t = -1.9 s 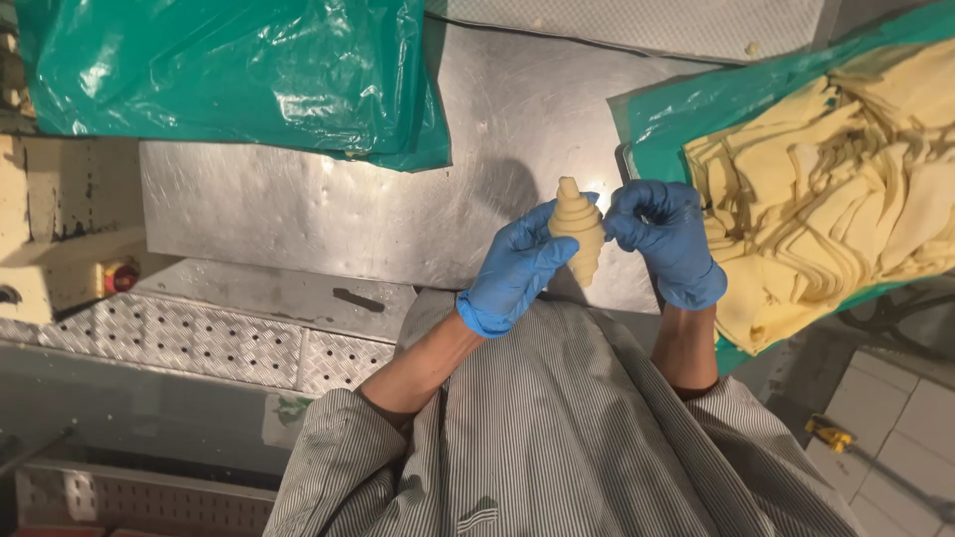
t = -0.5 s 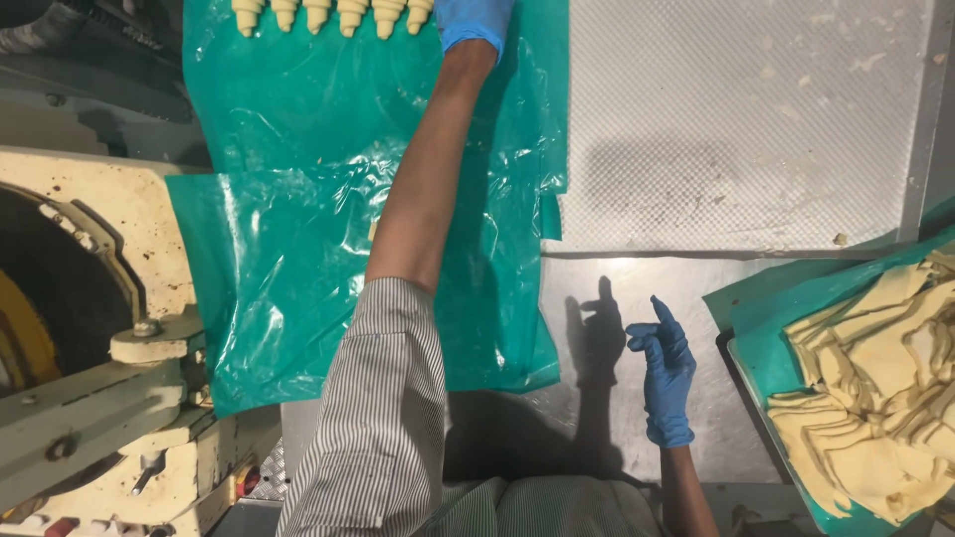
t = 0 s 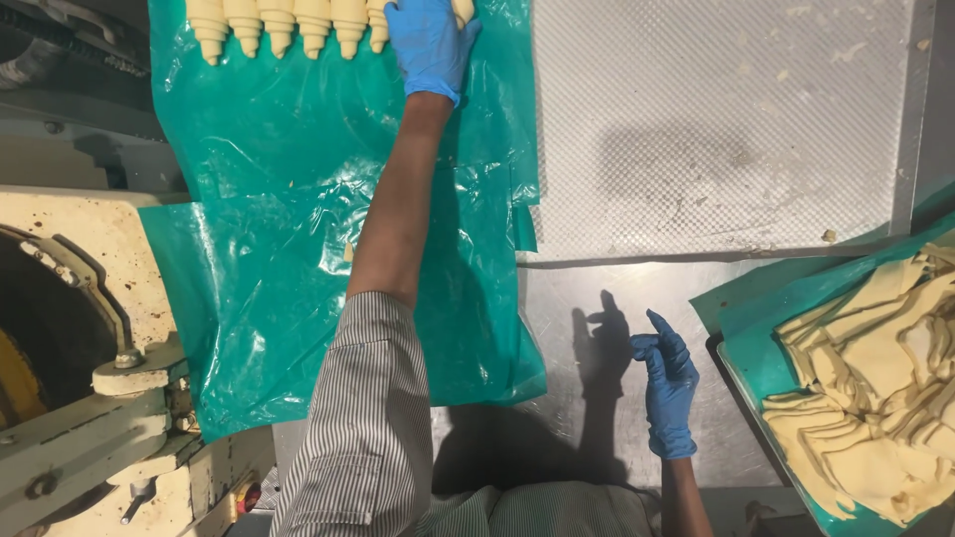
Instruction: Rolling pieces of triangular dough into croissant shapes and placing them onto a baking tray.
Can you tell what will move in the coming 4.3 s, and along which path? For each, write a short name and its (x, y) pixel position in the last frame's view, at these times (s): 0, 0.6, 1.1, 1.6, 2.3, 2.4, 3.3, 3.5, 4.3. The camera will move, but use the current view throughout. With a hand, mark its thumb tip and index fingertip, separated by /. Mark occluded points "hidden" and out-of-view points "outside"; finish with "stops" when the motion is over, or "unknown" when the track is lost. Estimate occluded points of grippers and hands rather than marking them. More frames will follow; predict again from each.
rolled dough croissant: (463, 9) (447, 45) (435, 73) (435, 73) hidden hidden hidden hidden hidden
dough triangle for a croissant: hidden hidden hidden outside outside outside (673, 445) (668, 458) (660, 427)
left hand: (477, 19)/(446, 4) (543, 17)/outside (658, 444)/(701, 428) outside outside outside (652, 471)/(656, 456) (638, 488)/(650, 469) (686, 502)/(668, 455)
right hand: (643, 347)/(653, 317) (668, 380)/(682, 357) outside outside outside outside (712, 450)/(679, 452) (676, 436)/(646, 429) (663, 385)/(647, 382)

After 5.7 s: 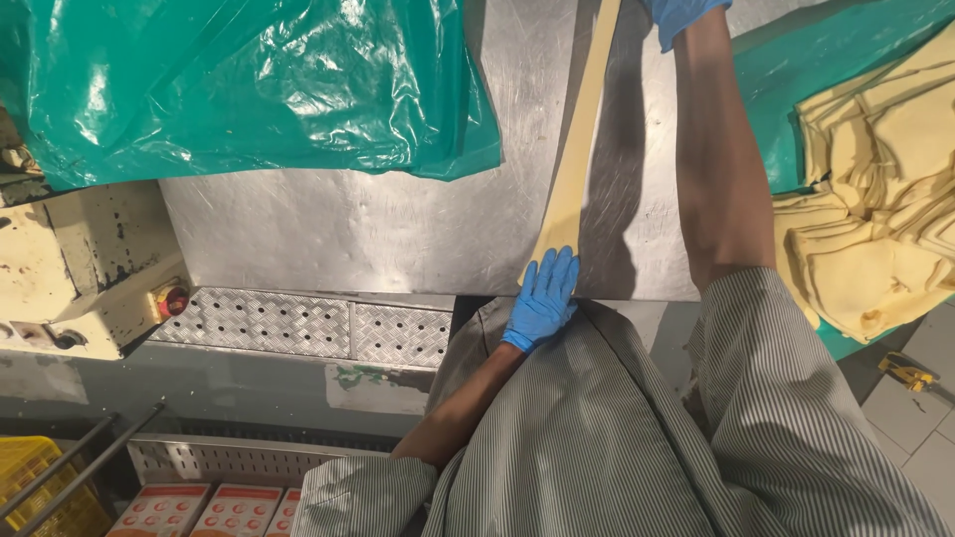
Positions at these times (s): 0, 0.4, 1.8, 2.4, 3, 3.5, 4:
dough triangle for a croissant: (577, 157) (583, 177) (594, 197) (576, 210) stops
left hand: (575, 307)/(573, 259) (552, 314)/(545, 266) (563, 280)/(573, 246) (562, 306)/(570, 280) (571, 314)/(571, 272) (575, 305)/(572, 261) (578, 301)/(571, 255)

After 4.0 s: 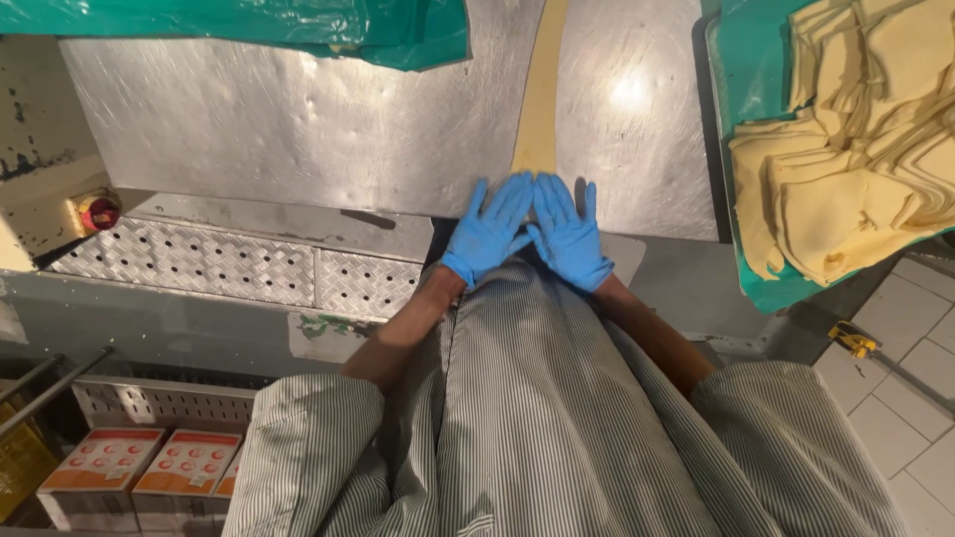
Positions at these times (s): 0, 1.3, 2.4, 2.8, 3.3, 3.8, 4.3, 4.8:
dough triangle for a croissant: (537, 134) (532, 140) (541, 155) (579, 218) (549, 252) (501, 255) (512, 250) (518, 255)
left hand: (532, 242)/(528, 189) (517, 192)/(520, 171) (540, 182)/(541, 151) (554, 227)/(555, 191) (527, 269)/(532, 214) (485, 274)/(501, 220) (482, 271)/(504, 216) (493, 281)/(515, 213)
right hand: (531, 231)/(538, 190) (529, 196)/(528, 171) (544, 191)/(567, 123) (596, 241)/(597, 213) (572, 269)/(577, 250) (530, 264)/(541, 251) (535, 261)/(556, 250) (542, 264)/(557, 251)

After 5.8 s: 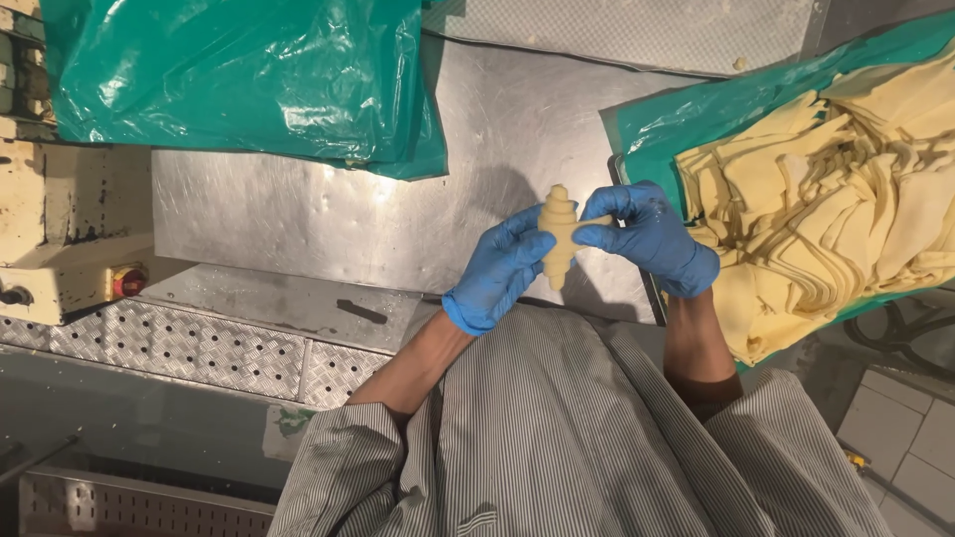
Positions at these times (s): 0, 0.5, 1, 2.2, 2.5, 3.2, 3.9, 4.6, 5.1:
dough triangle for a croissant: (560, 234) (562, 234) (565, 236) (575, 226) (572, 226) outside outside outside hidden
left hand: (541, 240)/(555, 211) (546, 241)/(561, 211) (546, 243)/(559, 213) (560, 236)/(575, 204) (558, 235)/(572, 204) outside outside (460, 24)/outside (546, 265)/(558, 224)
right hand: (582, 239)/(587, 230) (583, 238)/(590, 229) (587, 239)/(594, 229) (594, 219)/(605, 218) (589, 213)/(598, 214) outside outside (810, 151)/(846, 136) (872, 87)/(881, 76)

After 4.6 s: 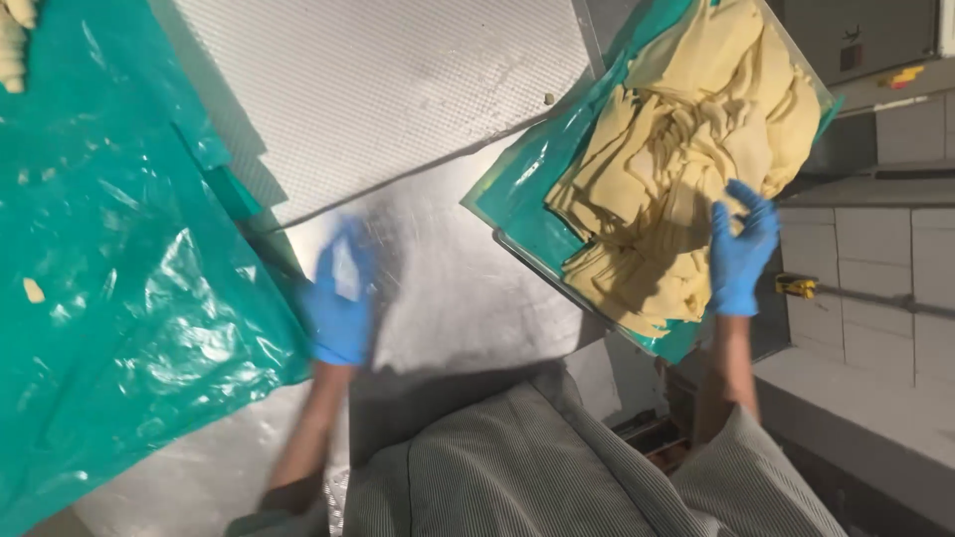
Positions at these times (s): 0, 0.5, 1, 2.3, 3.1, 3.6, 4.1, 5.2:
dough triangle for a croissant: hidden hidden (799, 9) (466, 342) (458, 289) (458, 261) (464, 294) (473, 292)
left hand: (360, 265)/(332, 233) (541, 376)/(532, 340) (480, 407)/(460, 392) (504, 407)/(473, 384) (510, 380)/(491, 347) (513, 376)/(495, 343) (505, 395)/(478, 354) (499, 385)/(486, 339)
right hand: (708, 206)/(729, 184) (718, 88)/(719, 74) (852, 24)/(845, 21) (461, 328)/(446, 321) (426, 209)/(417, 215) unknown

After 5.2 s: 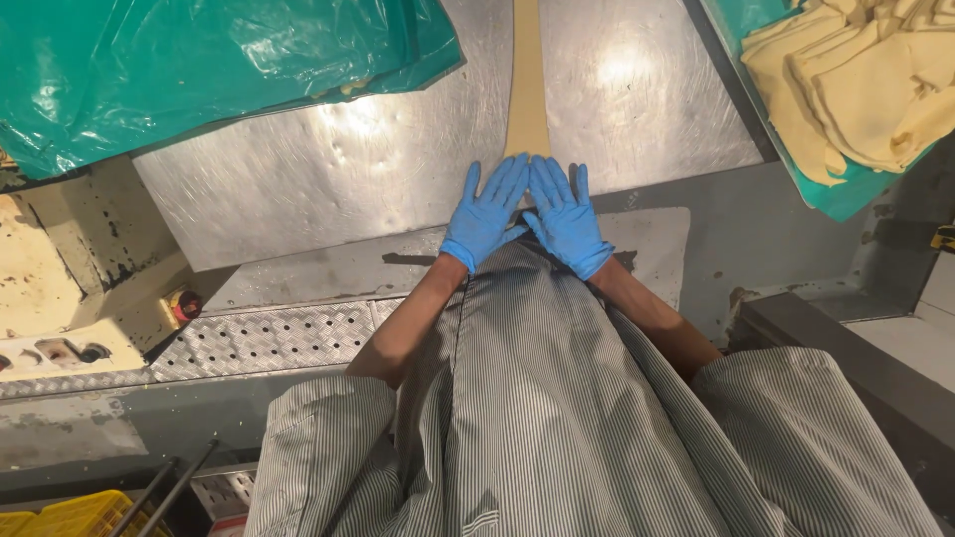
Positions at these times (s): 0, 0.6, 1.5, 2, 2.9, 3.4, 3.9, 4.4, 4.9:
dough triangle for a croissant: (527, 104) (527, 109) (516, 113) (515, 124) (510, 116) (510, 118) (589, 207) (546, 234) (548, 232)
left hand: (524, 231)/(526, 167) (526, 235)/(525, 169) (507, 179)/(513, 151) (506, 175)/(513, 149) (502, 156)/(504, 129) (518, 149)/(515, 111) (571, 220)/(569, 183) (540, 259)/(540, 202) (535, 258)/(538, 200)
right hand: (527, 214)/(532, 168) (529, 215)/(531, 172) (523, 179)/(523, 160) (520, 175)/(526, 162) (514, 163)/(515, 133) (511, 164)/(516, 96) (599, 212)/(595, 191) (569, 245)/(573, 220) (567, 241)/(581, 220)

